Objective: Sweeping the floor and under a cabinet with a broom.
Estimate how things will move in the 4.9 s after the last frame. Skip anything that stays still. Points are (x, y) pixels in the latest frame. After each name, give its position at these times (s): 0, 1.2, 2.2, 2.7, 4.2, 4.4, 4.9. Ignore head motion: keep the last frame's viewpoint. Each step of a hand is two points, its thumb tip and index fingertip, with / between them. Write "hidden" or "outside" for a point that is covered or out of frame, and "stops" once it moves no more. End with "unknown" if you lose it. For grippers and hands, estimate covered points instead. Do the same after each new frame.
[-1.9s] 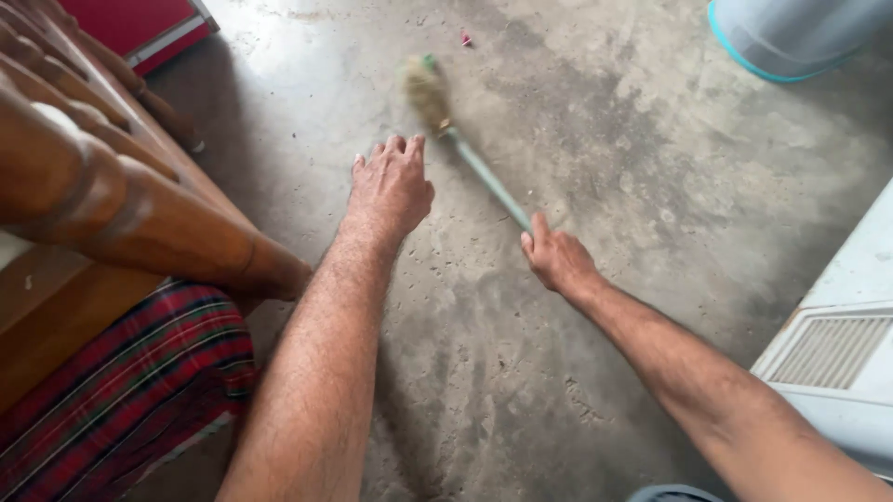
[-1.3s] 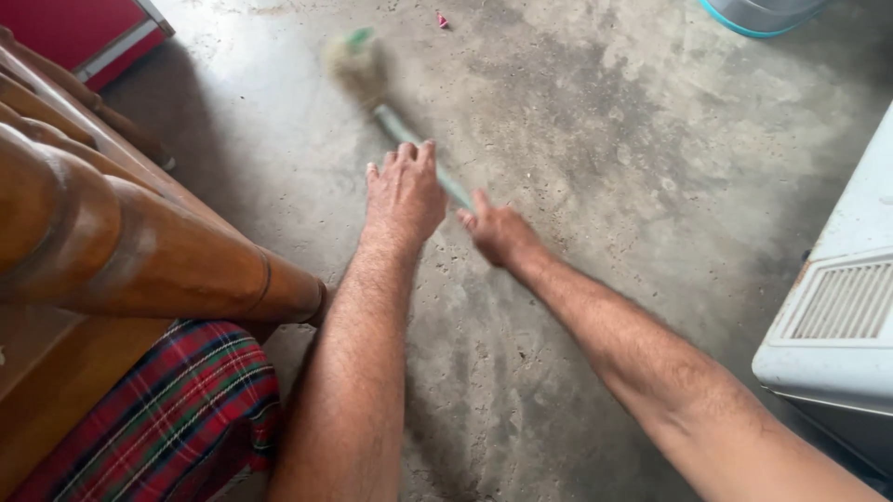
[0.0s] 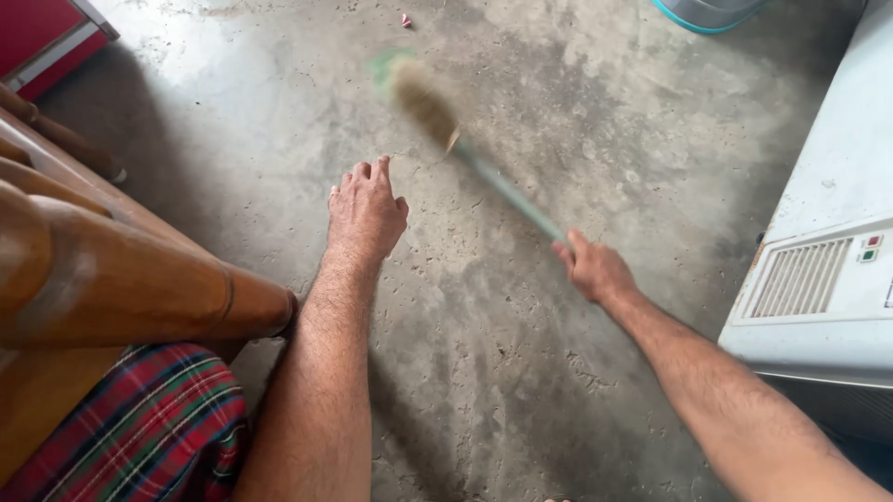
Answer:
grass broom with pale green handle: (477, 165) (533, 196) (612, 284) (660, 231) (642, 241) (531, 175) (621, 229)
left hand: (396, 205)/(382, 161) (480, 199)/(475, 151) (494, 196)/(492, 148) stops
right hand: (562, 240)/(573, 248) (516, 285)/(515, 289) (544, 295)/(533, 303) (585, 263)/(595, 276) (595, 276)/(603, 276) (526, 231)/(527, 226) (572, 276)/(595, 282)

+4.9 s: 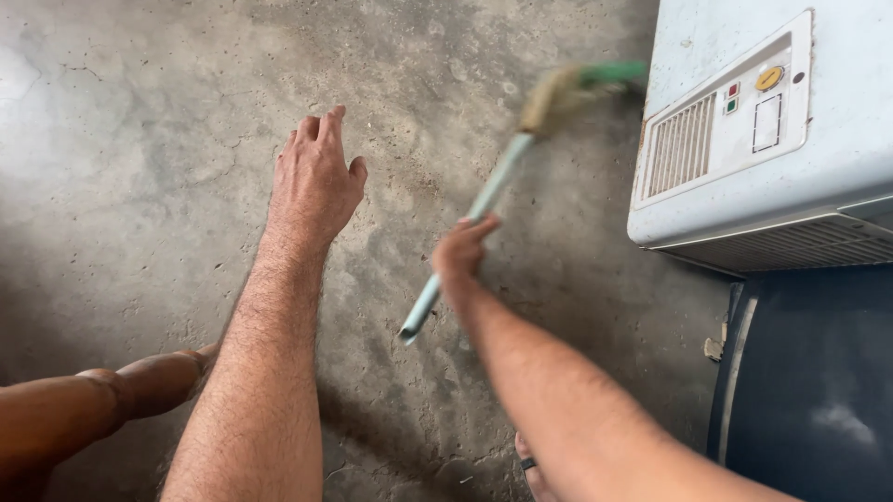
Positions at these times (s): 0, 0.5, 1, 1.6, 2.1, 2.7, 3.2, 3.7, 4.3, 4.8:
grass broom with pale green handle: (512, 156) (544, 130) (456, 79) (332, 92) (337, 151) (438, 115) (563, 101) (429, 34) (481, 45) (569, 135)
left hand: (357, 165)/(334, 111) (358, 167)/(338, 115) (362, 167)/(340, 114) (340, 167)/(314, 112) (343, 166)/(315, 110) (327, 169)/(297, 115) (345, 170)/(323, 120) (347, 177)/(324, 127) (346, 179)/(320, 130) (353, 177)/(329, 126)
right hand: (478, 221)/(505, 219) (505, 188)/(516, 186) (448, 180)/(449, 174) (365, 183)/(370, 196) (326, 244)/(346, 253) (426, 188)/(434, 197) (528, 167)/(544, 155) (454, 122)/(465, 110) (483, 139)/(500, 115) (508, 197)/(512, 204)

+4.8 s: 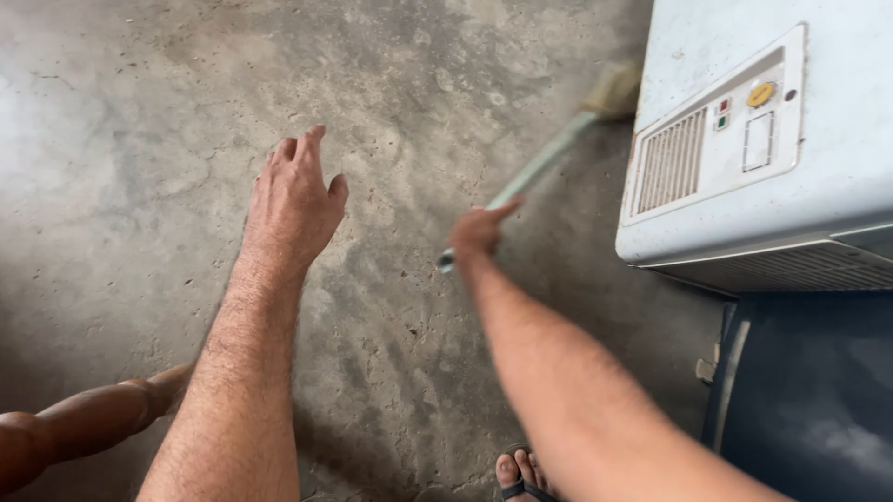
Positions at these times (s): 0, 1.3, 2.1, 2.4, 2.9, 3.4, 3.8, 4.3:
grass broom with pale green handle: (565, 139) (529, 86) (595, 122) (484, 96) (488, 89) (535, 105) (586, 86) (539, 32)
left hand: (340, 181)/(316, 128) (373, 186)/(354, 130) (430, 175)/(420, 120) (445, 179)/(433, 126) (447, 178)/(436, 127) (439, 180)/(428, 127) (429, 183)/(420, 131) (430, 123)/(420, 69)
right hand: (502, 202)/(507, 209) (517, 203)/(540, 176) (516, 210)/(546, 200) (465, 232)/(495, 205) (469, 224)/(498, 198) (481, 216)/(510, 203) (538, 157)/(566, 145) (520, 144)/(537, 129)

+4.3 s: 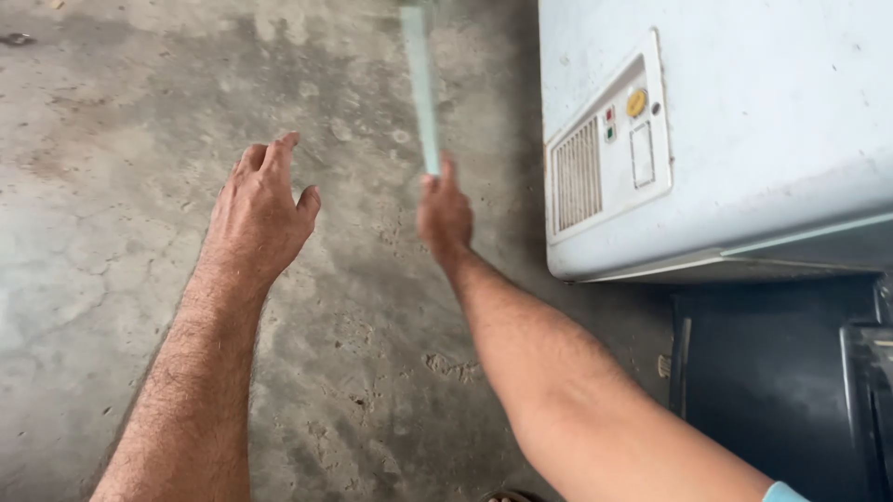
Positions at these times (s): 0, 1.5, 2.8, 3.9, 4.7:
grass broom with pale green handle: (419, 56) (300, 29) (305, 57) (415, 70) (289, 35)
left hand: (309, 191)/(284, 136) (263, 116)/(237, 64) (299, 135)/(274, 89) (238, 138)/(201, 92) (225, 144)/(186, 98)
right hand: (429, 174)/(446, 153) (344, 185)/(363, 171) (349, 191)/(361, 179) (385, 185)/(413, 179) (334, 188)/(351, 168)

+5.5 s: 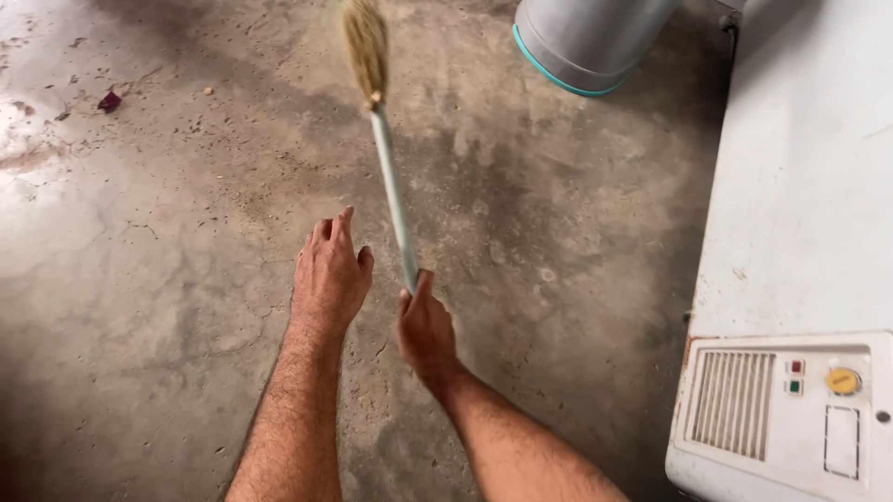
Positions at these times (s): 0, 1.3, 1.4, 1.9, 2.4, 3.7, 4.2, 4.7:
grass broom with pale green handle: (382, 137) (178, 276) (216, 349) (130, 324) (89, 238) (97, 186) (127, 122) (58, 202)
left hand: (365, 253)/(342, 210) (281, 194)/(243, 159) (280, 190)/(242, 156) (203, 185)/(163, 150) (164, 195)/(118, 162) (103, 227)/(66, 203) (106, 231)/(69, 209) (111, 228)/(73, 206)
right hand: (405, 289)/(425, 271) (355, 259)/(382, 252) (375, 280)/(397, 262) (317, 238)/(331, 217) (297, 188)/(314, 172) (280, 188)/(298, 181) (280, 147)/(299, 146) (237, 187)/(255, 181)

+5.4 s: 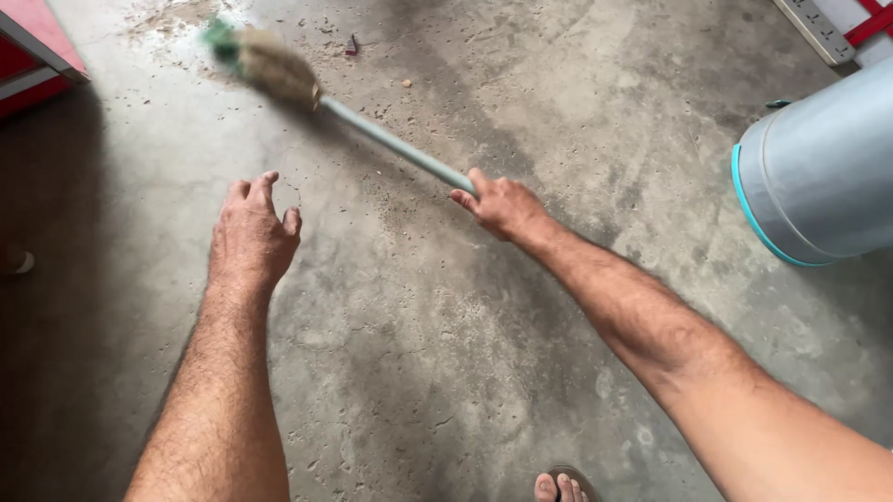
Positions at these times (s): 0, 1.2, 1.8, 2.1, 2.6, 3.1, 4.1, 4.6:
grass broom with pale green handle: (342, 112) (481, 143) (535, 185) (449, 150) (403, 100) (421, 96) (431, 78) (456, 75)
left hand: (295, 215)/(270, 177) (328, 210)/(300, 168) (339, 217)/(314, 178) (346, 210)/(323, 171) (370, 206)/(351, 165) (395, 196)/(379, 155) (410, 199)/(395, 154) (413, 199)/(399, 153)
right hand: (455, 193)/(475, 194) (593, 192)/(619, 203) (652, 228)/(685, 232) (577, 211)/(597, 222) (517, 181)/(541, 190) (504, 193)/(524, 203) (488, 181)/(499, 192) (496, 187)/(505, 200)

